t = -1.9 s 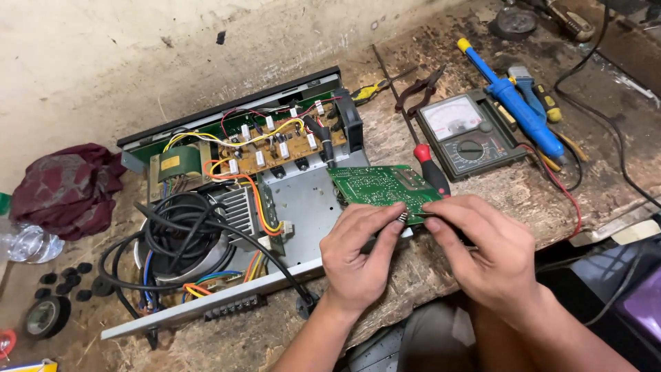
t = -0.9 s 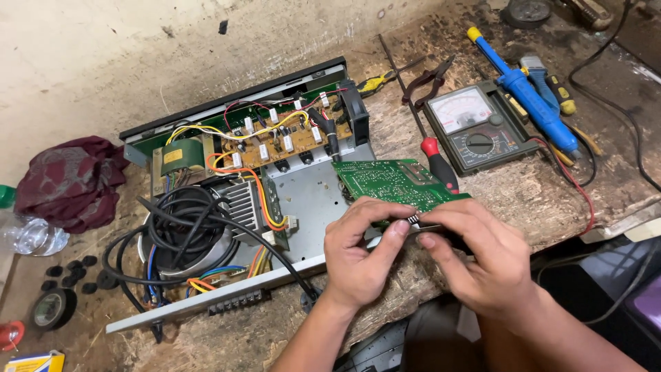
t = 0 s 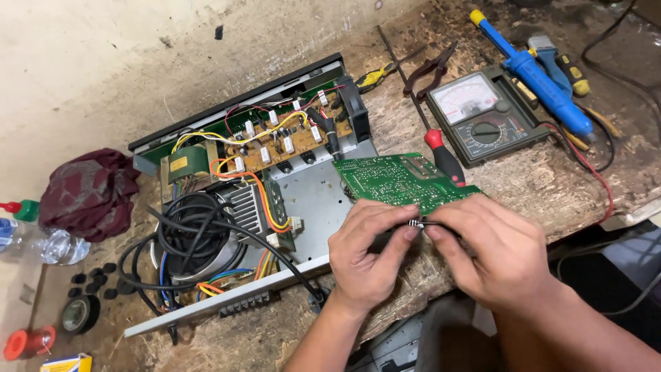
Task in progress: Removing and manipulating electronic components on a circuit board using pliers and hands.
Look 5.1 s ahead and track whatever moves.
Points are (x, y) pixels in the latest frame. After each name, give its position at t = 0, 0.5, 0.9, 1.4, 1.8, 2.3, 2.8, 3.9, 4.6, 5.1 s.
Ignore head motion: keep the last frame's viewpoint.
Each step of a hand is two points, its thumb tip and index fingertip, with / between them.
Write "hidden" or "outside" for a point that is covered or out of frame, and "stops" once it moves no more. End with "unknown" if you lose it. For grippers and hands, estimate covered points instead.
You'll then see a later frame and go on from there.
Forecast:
orange and black utility knife: (459, 234) (459, 232) (474, 231) (492, 228) (492, 228) (493, 229) (495, 232) (505, 228) (515, 228) (514, 228)

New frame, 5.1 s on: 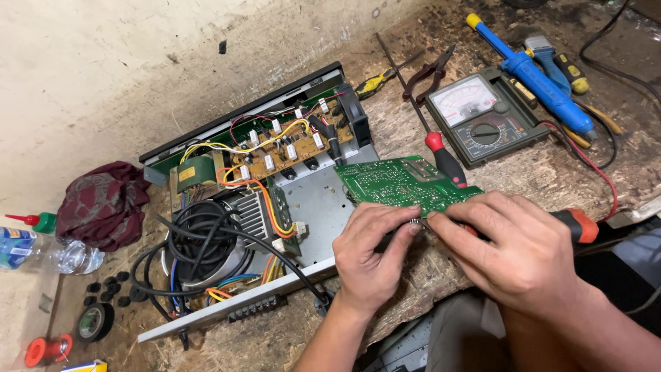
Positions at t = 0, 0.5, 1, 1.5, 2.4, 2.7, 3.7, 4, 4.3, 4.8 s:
orange and black utility knife: (508, 225) (503, 227) (502, 228) (504, 228) (501, 230) (499, 230) (495, 224) (493, 226) (498, 227) (481, 237)

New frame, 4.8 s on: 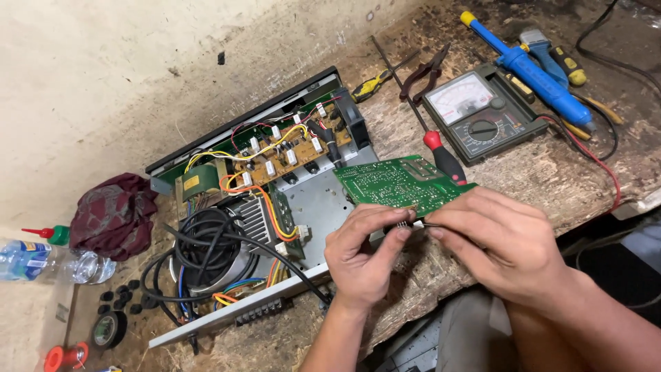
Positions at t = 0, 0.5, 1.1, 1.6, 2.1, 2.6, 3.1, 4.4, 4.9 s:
small black IC chip with metal pins: (403, 224) (405, 231) (384, 225) (349, 212) (317, 200) (321, 199) (328, 196) (376, 170) (376, 177)
orange and black utility knife: (470, 234) (465, 235) (540, 140) (545, 162) (587, 157) (627, 186) (558, 161) (431, 153) (419, 163)
left hand: (409, 228)/(404, 217) (419, 238)/(401, 226) (391, 231)/(375, 219) (388, 223)/(371, 209) (320, 211)/(316, 194) (320, 208)/(320, 196) (330, 209)/(325, 195) (381, 180)/(375, 165) (381, 185)/(374, 173)
right hand: (432, 232)/(429, 221) (430, 229)/(429, 218) (520, 140)/(524, 132) (531, 145)/(526, 136) (563, 178)/(579, 167) (595, 198)/(624, 190) (526, 155)/(550, 157) (409, 160)/(401, 148) (396, 167)/(399, 159)

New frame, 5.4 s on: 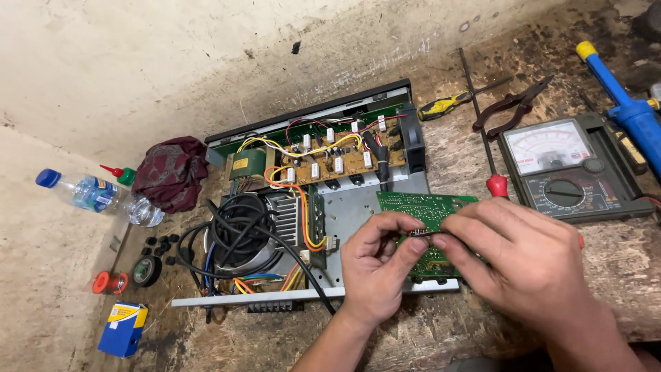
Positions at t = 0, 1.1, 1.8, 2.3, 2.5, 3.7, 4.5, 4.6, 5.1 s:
orange and black utility knife: (491, 239) (490, 247) (494, 248) (493, 251) (487, 253) (471, 244) (470, 241) (472, 242) (481, 251)
right hand: (438, 236)/(444, 228) (438, 239)/(436, 231) (441, 241)/(439, 233) (437, 247)/(437, 236) (440, 252)/(437, 239) (440, 245)/(440, 234) (440, 246)/(440, 235) (440, 245)/(440, 234) (439, 251)/(437, 240)

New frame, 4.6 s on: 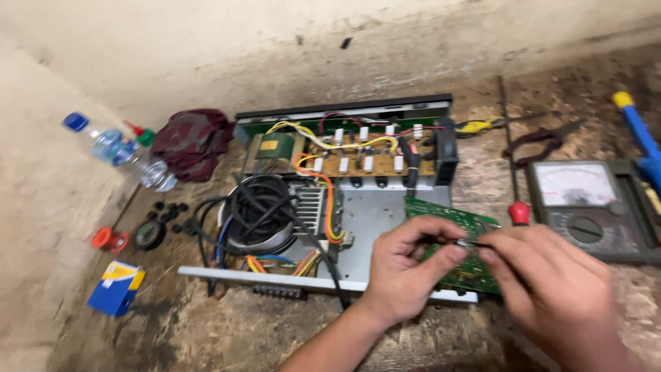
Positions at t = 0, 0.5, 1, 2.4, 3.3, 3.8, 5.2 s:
orange and black utility knife: (518, 254) (530, 264) (532, 261) (515, 267) (525, 265) (528, 264) (516, 263)

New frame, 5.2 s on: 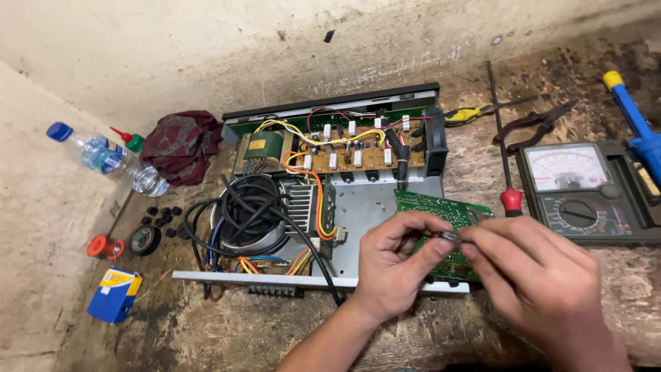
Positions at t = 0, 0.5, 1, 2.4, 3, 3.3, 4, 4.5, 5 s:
small black IC chip with metal pins: (449, 236) (446, 234) (448, 236) (466, 116) (444, 105) (446, 110) stops
orange and black utility knife: (502, 253) (509, 257) (513, 256) (572, 175) (498, 121) (501, 125) (481, 137) (476, 136) (476, 136)
left hand: (448, 247)/(448, 229) (449, 247)/(445, 227) (451, 246)/(447, 230) (465, 121)/(466, 107) (446, 110)/(449, 93) (450, 114)/(450, 99) stops
right hand: (464, 245)/(465, 237) (471, 245)/(470, 237) (474, 244)/(472, 236) (542, 155)/(534, 151) (486, 106)/(477, 99) (487, 109)/(474, 104) (461, 124)/(460, 111) (460, 125)/(459, 112) (457, 128)/(457, 117)

